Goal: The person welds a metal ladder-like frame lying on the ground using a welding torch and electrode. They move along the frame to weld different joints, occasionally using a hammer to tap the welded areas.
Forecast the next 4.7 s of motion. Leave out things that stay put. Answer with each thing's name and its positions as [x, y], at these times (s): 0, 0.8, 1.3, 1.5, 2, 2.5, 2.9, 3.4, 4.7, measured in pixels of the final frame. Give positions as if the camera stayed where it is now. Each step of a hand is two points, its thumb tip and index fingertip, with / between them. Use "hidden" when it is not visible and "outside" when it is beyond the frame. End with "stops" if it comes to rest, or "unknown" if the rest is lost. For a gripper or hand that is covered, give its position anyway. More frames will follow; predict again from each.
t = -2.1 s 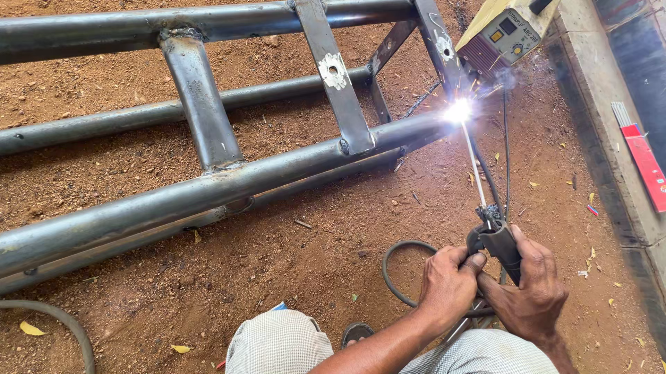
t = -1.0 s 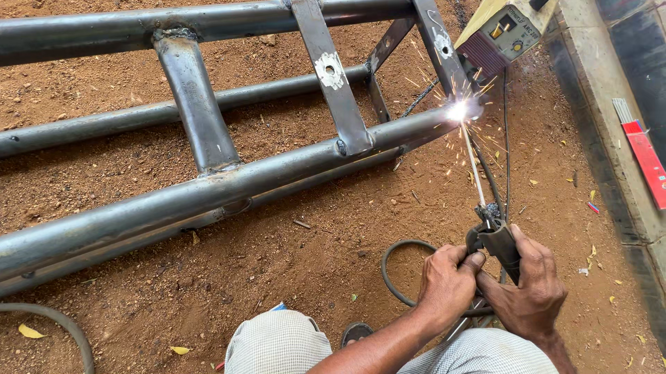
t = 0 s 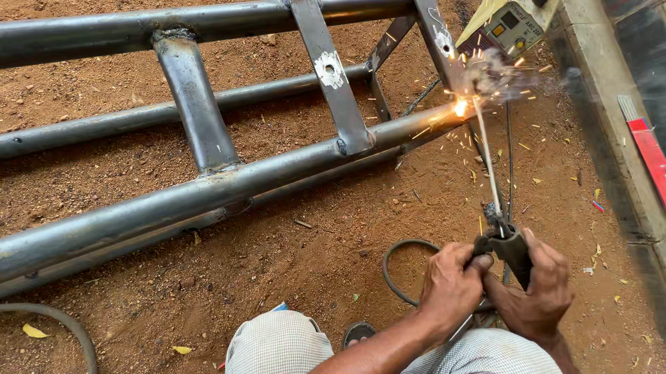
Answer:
black electrode holder with welding rod: [510, 247] [505, 242] [503, 240] [503, 239] [512, 242] [539, 248] [460, 271] [523, 266] [368, 315]
left hand: [487, 258]/[486, 261] [479, 253]/[473, 251] [476, 252]/[471, 248] [476, 250]/[469, 248] [480, 254]/[476, 251] [503, 265]/[490, 261] [465, 296]/[447, 283] [515, 324]/[488, 280] [379, 331]/[364, 317]
right hand: [483, 263]/[530, 233] [476, 265]/[522, 230] [476, 264]/[520, 227] [476, 265]/[520, 226] [479, 259]/[531, 232] [507, 264]/[537, 242] [427, 285]/[436, 272] [478, 290]/[488, 234] [335, 313]/[344, 295]

